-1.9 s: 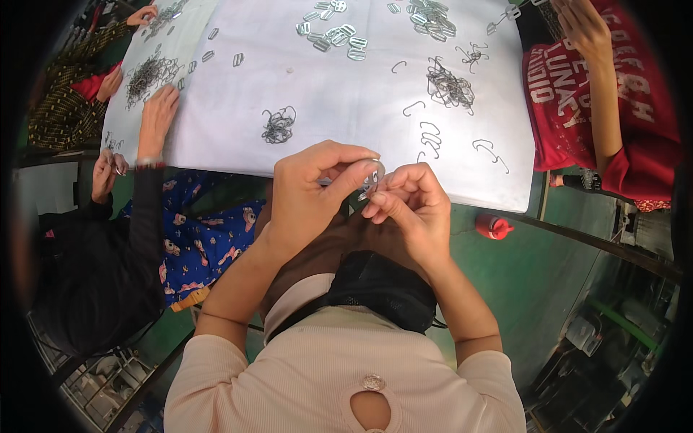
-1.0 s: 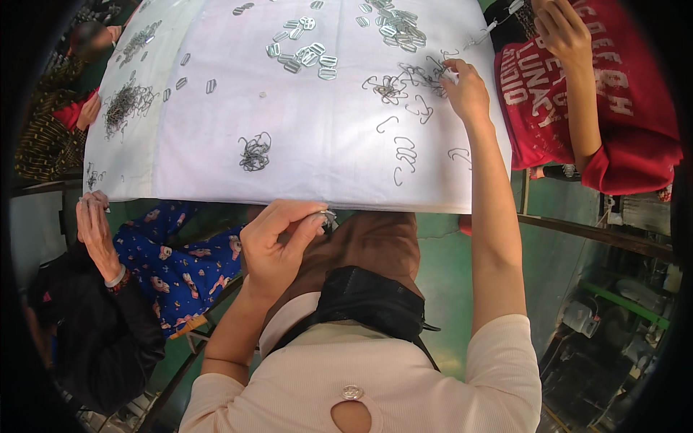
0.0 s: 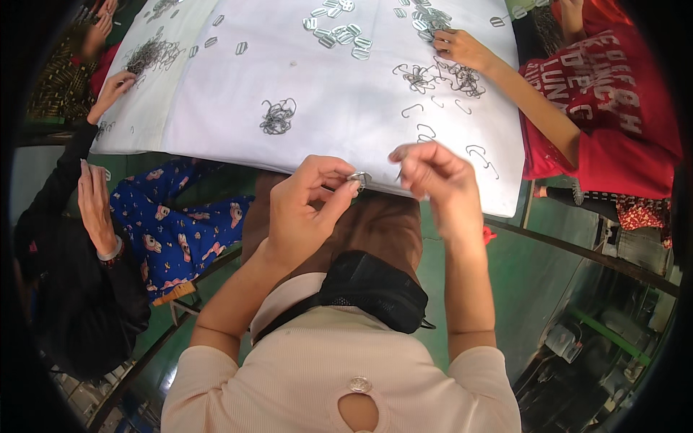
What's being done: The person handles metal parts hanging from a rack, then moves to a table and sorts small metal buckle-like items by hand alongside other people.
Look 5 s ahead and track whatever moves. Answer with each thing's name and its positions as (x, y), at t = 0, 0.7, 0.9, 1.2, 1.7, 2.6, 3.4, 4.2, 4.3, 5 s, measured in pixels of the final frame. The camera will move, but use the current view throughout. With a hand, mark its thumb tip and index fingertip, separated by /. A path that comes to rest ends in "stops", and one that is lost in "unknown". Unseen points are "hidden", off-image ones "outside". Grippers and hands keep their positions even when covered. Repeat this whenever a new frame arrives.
long chain of metal buckles and hooks: (358, 182) (369, 180) (376, 182) (378, 182) (374, 187) (378, 188) (370, 184) (372, 189) (370, 191) (365, 176)
slotted metal buckle: hidden hidden (362, 46) (371, 116) (373, 169) (367, 181) hidden hidden hidden hidden
slotted metal buckle: hidden hidden hidden hidden hidden hidden (372, 40) (381, 167) (379, 169) (365, 176)
left hand: (351, 186)/(348, 168) (357, 62)/(360, 54) (365, 55)/(367, 48) (368, 114)/(375, 105) (371, 170)/(371, 157) (359, 188)/(361, 172) (371, 37)/(372, 30) (374, 166)/(375, 153) (373, 168)/(375, 154) (358, 181)/(361, 168)
right hand: (408, 158)/(404, 156) (394, 185)/(399, 180) (396, 190)/(400, 183) (390, 185)/(394, 181) (392, 176)/(398, 167) (399, 181)/(398, 179) (391, 199)/(391, 192) (382, 187)/(389, 180) (380, 188)/(386, 181) (451, 80)/(453, 78)

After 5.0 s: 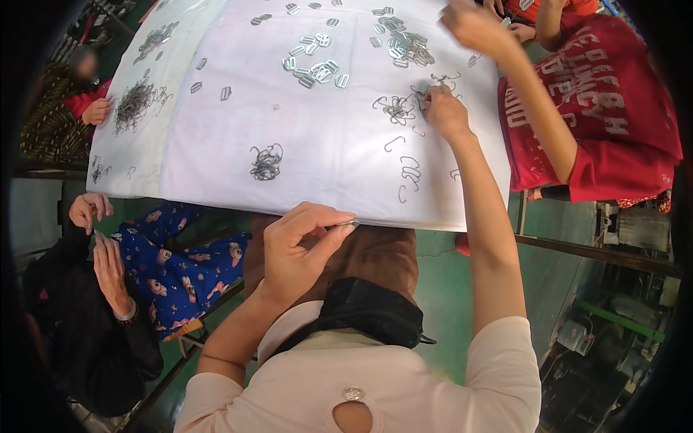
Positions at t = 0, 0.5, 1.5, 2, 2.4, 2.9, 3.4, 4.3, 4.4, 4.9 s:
long chain of metal buckles and hooks: (349, 223) (348, 222) (357, 220) (362, 220) (353, 234) (342, 236) (336, 235) (339, 232) (338, 232) (348, 235)
slotted metal buckle: (342, 80) (342, 80) (339, 87) (363, 215) (352, 234) (336, 232) (330, 231) (332, 233) (331, 235) (336, 240)
bent wire hook: hidden hidden hidden hidden hidden hidden hidden (418, 125) (405, 122) (362, 222)
left hand: (343, 228)/(345, 216) (340, 226)/(337, 216) (344, 91)/(336, 88) (357, 218)/(354, 209) (348, 241)/(347, 233) (341, 242)/(339, 233) (333, 240)/(331, 233) (334, 238)/(334, 230) (333, 238)/(332, 228) (339, 239)/(334, 228)
right hand: (431, 103)/(432, 100) (377, 225)/(378, 221) (366, 230)/(369, 223) (361, 232)/(366, 225) (401, 124)/(412, 113) (430, 97)/(428, 87) (397, 107)/(397, 106) (423, 128)/(424, 128) (419, 130)/(418, 131) (367, 235)/(366, 230)

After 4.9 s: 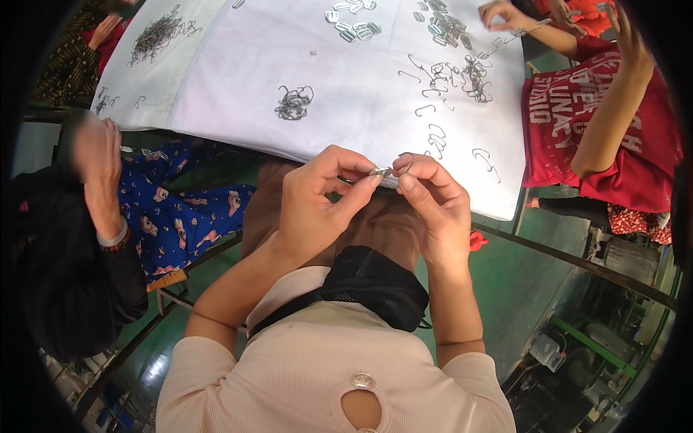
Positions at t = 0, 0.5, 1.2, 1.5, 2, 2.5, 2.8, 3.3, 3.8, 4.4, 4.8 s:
long chain of metal buckles and hooks: (384, 176) (381, 176) (383, 180) (393, 172) (387, 165) (381, 179) (379, 179) (398, 162) (443, 193) (500, 370) (505, 417)
slotted metal buckle: hidden hidden (394, 143) (389, 158) (378, 172) (377, 171) (376, 170) (392, 161) (432, 190) hidden hidden
bent wire hook: (402, 165) (409, 181) (400, 170) (390, 175) hidden hidden hidden hidden hidden hidden hidden
left hand: (373, 181)/(370, 168) (346, 48)/(340, 40) (391, 147)/(392, 131) (384, 164)/(386, 149) (369, 178)/(375, 164) (372, 173)/(373, 167) (377, 172)/(374, 167) (381, 168)/(386, 156) (425, 192)/(424, 181) (470, 181)/(476, 178) (448, 195)/(468, 204)
right hand: (405, 179)/(404, 174) (404, 193)/(412, 186) (398, 183)/(401, 179) (388, 185)/(391, 181) (412, 145)/(415, 134) (419, 104)/(423, 99) (423, 101)/(426, 99) (435, 157)/(431, 153) (455, 183)/(459, 181) unknown

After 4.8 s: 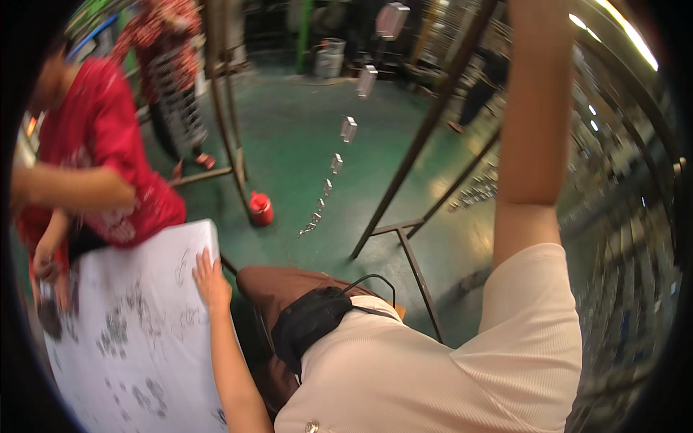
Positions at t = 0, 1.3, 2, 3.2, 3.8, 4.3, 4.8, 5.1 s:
long chain of metal buckles and hooks: (346, 132) (545, 260) (565, 220) (547, 239) (545, 237) (543, 239) (550, 233) (551, 226)
left hand: (220, 278)/(216, 260) (205, 282)/(211, 276) (201, 286)/(205, 286) (196, 287)/(200, 288) stops

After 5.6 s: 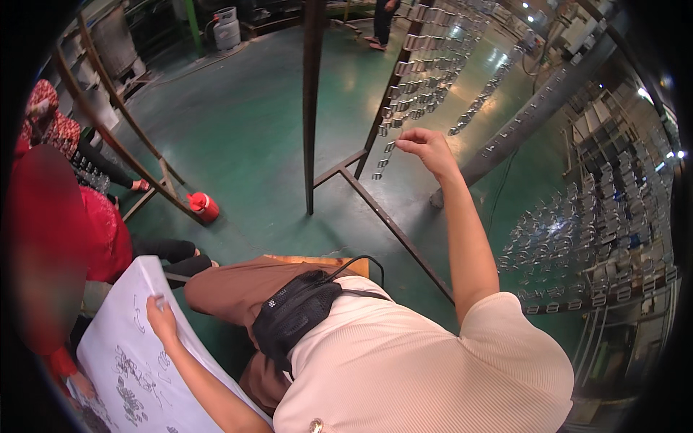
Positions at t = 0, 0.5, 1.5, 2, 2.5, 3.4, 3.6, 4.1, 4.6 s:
short chain of metal buckles and hooks: (384, 160) (173, 243) (127, 409) (147, 425) outside outside outside outside outside
slotted metal buckle: hidden hidden (177, 425) outside outside outside outside outside outside
bent wire hook: hidden hidden hidden hidden hidden (147, 399) outside hidden hidden
right hand: (399, 144)/(399, 140) (176, 201)/(173, 196) (117, 397)/(112, 396) (139, 420)/(137, 419) (145, 385)/(144, 385) (152, 401)/(151, 396) outside unknown

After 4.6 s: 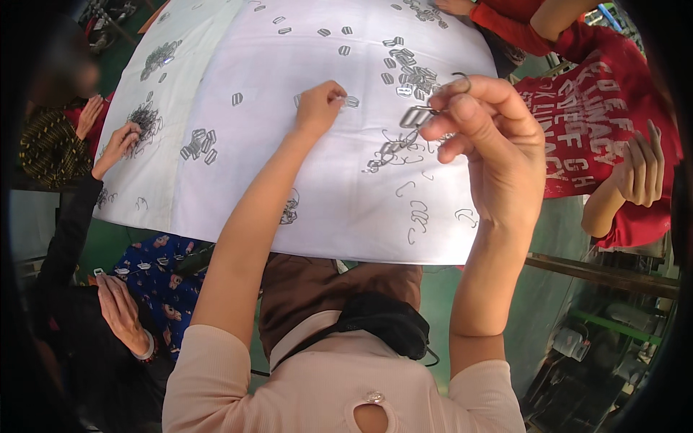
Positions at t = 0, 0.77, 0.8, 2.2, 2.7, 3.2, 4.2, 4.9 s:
short chain of metal buckles and hooks: (392, 146) (405, 139) (401, 135) (261, 210) (221, 204) (227, 205) (246, 214) (316, 207)
slotted metal buckle: (416, 117) (409, 113) (404, 109) (260, 208) (218, 203) (223, 203) (245, 213) (316, 207)
slotted metal buckle: (339, 102) (427, 45) (417, 41) (167, 156) (122, 166) (127, 169) (145, 178) (249, 150)
left hand: (345, 99)/(343, 92) (439, 37)/(443, 23) (432, 30)/(438, 15) (113, 159)/(111, 92) (87, 182)/(87, 125) (90, 188)/(88, 129) (96, 197)/(91, 130) (186, 159)/(196, 81)
right hand: (458, 100)/(450, 87) (430, 112)/(434, 108) (423, 119)/(425, 118) (393, 153)/(396, 150) (485, 228)/(488, 226) (468, 220)/(472, 219) (409, 220)/(415, 199) (422, 170)/(424, 165)

